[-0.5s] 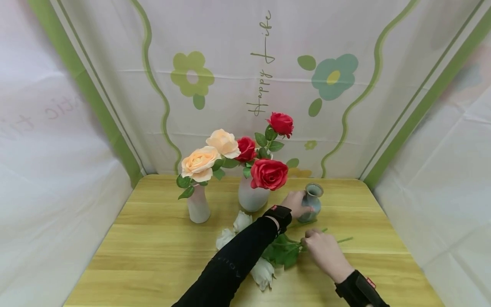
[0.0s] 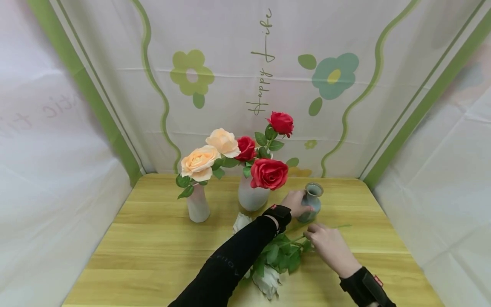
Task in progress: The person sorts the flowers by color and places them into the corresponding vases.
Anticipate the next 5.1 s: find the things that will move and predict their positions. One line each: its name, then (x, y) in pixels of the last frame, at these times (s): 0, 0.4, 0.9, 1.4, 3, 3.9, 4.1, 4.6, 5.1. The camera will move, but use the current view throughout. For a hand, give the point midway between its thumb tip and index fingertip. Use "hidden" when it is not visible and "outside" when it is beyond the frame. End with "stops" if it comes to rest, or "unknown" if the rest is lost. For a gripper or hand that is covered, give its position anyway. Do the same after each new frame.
white rose: (285, 251) (285, 251) (283, 253) (283, 254) (353, 184) (429, 166) (431, 173) (403, 161) (340, 153)
right hand: (312, 240) (313, 236) (314, 236) (324, 226) (349, 199) (362, 190) (365, 187) (338, 187) unknown

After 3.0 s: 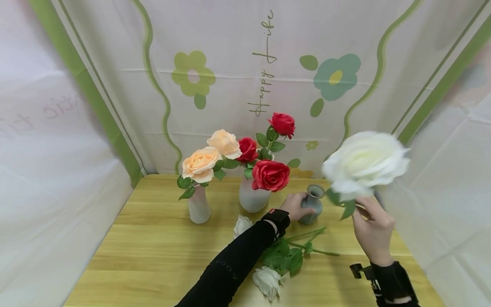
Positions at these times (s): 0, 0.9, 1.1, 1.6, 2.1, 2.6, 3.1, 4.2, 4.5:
white rose: (355, 186) (433, 168) (435, 175) (406, 162) (341, 154) (301, 149) stops
right hand: (352, 201) (364, 192) (367, 189) (340, 188) unknown

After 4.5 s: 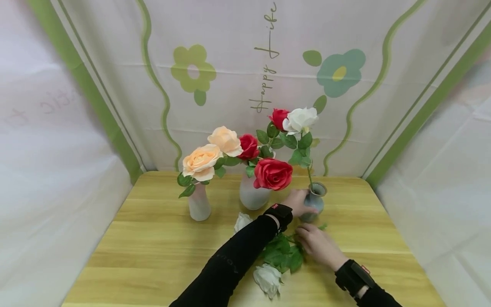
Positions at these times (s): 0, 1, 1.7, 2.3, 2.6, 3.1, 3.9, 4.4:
white rose: (278, 245) (279, 245) (280, 245) (280, 245) (282, 250) (289, 255) (295, 254) (296, 251)
right hand: (297, 238) (297, 241) (301, 242) (304, 245) (309, 243) (319, 239) (324, 230) (327, 228)

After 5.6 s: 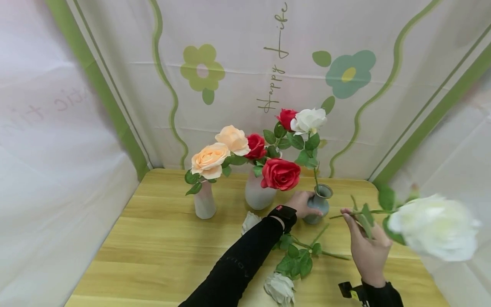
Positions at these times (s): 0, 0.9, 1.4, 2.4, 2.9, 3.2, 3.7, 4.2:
white rose: hidden (411, 192) (426, 186) (406, 171) (365, 151) (356, 148) (343, 145) (324, 154)

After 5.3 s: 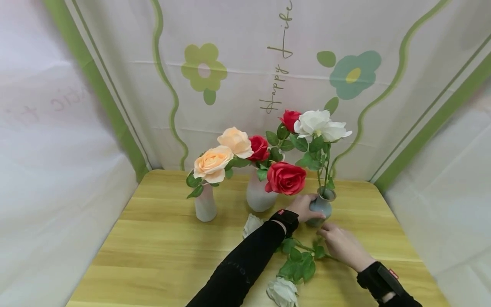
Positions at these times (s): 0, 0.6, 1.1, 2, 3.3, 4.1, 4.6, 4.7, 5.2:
white rose: (289, 243) (289, 243) (289, 243) (290, 244) (293, 243) (302, 257) (310, 252) (312, 253) (320, 254)
right hand: (323, 240) (323, 245) (323, 243) (319, 246) (318, 245) (335, 249) (349, 247) (351, 248) (358, 251)

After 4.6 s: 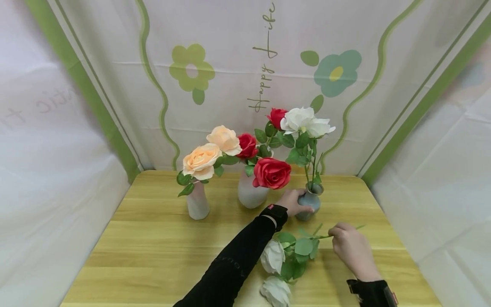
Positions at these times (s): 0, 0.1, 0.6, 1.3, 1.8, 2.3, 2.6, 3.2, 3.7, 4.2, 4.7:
white rose: (299, 245) (301, 245) (308, 246) (343, 197) (366, 177) (385, 168) (388, 157) (389, 149) (377, 147) (355, 147) (326, 161)
right hand: (335, 238) (337, 238) (343, 241) (340, 226) (345, 217) (352, 199) (355, 185) (352, 171) (346, 171) (329, 173) (323, 179)

